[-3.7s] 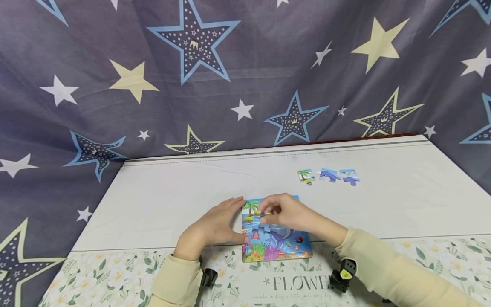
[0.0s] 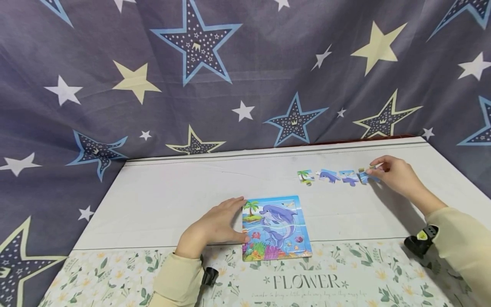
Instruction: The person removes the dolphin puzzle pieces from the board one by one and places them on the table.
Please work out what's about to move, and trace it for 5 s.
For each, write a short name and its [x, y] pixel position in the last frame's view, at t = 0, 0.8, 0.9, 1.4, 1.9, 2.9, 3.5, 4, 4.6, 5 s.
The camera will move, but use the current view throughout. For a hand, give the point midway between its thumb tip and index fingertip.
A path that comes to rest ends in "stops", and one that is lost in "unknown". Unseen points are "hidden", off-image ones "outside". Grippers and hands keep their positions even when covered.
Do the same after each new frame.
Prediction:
blue puzzle piece with island shore: [367, 176] [366, 176] [366, 176] [366, 178] [343, 187] [313, 196] stops
right hand: [362, 168] [364, 170] [364, 170] [363, 171] [338, 180] [308, 191] [297, 195] [274, 213] [265, 220] [265, 221]

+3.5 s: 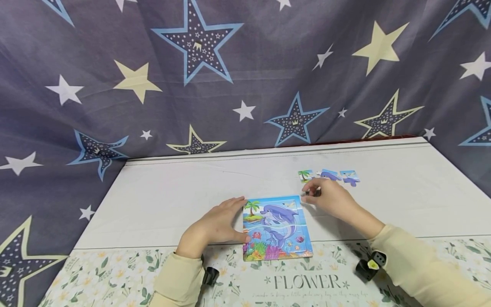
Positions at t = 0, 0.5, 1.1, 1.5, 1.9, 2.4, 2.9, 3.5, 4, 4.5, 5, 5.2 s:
puzzle piece with dolphin belly: [275, 225] [275, 225] [275, 225] [274, 224] [274, 221] [273, 218] [275, 221] [293, 203] [317, 190] [331, 190] [335, 195] [335, 196]
right hand: [298, 195] [275, 213] [265, 220] [265, 221] [267, 219] [265, 217] [267, 213] [287, 192] [310, 179] [325, 180] [329, 185] [329, 185]

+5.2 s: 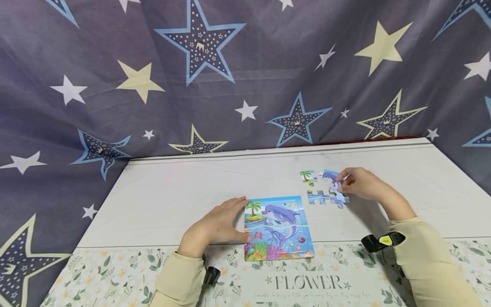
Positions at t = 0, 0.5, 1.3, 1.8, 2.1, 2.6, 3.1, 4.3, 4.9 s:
blue puzzle piece with dolphin back: [297, 223] [297, 223] [297, 223] [297, 223] [297, 223] [294, 223] [291, 223] [302, 216] [324, 199]
right hand: [331, 186] [331, 182] [308, 188] [292, 206] [286, 215] [282, 222] [282, 223] [292, 208] [313, 193]

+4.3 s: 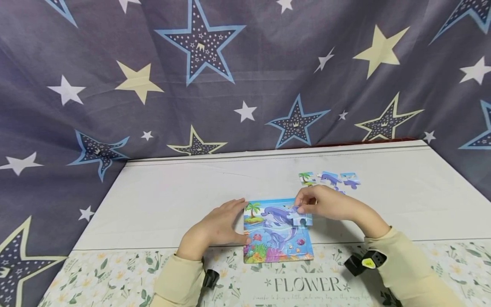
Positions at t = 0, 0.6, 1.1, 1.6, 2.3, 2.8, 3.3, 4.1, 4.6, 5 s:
blue puzzle piece with dolphin back: [302, 217] [324, 200] [341, 196] [357, 194] [359, 195] stops
right hand: [292, 209] [312, 194] [331, 188] [344, 186] [349, 190] [348, 189] [336, 185] [297, 201] [268, 224] [257, 237]

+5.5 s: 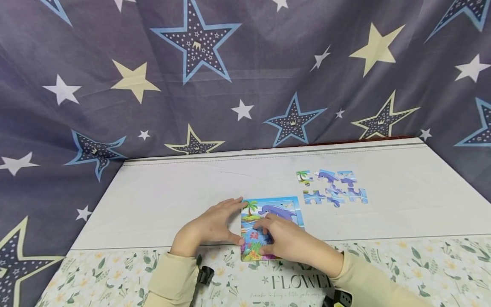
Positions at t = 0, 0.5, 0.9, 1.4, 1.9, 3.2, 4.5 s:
puzzle piece with crab and green coral: [253, 247] [253, 247] [254, 244] [256, 243] [267, 229] [313, 210] [316, 212]
right hand: [251, 239] [251, 240] [251, 232] [253, 230] [265, 217] [310, 198] [304, 198]

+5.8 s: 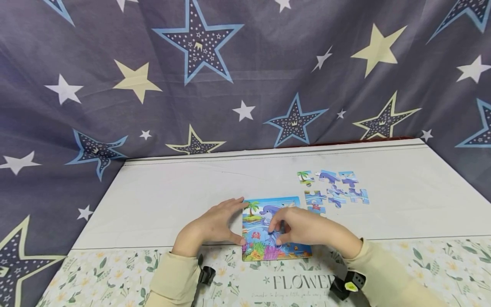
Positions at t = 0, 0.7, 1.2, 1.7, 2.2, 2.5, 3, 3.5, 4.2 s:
puzzle piece with purple coral: [275, 249] [274, 248] [273, 246] [274, 244] [280, 237] [289, 233] [297, 228] [303, 224] [333, 220]
right hand: [268, 237] [266, 245] [265, 243] [266, 236] [272, 228] [279, 224] [287, 220] [293, 216] [322, 213]

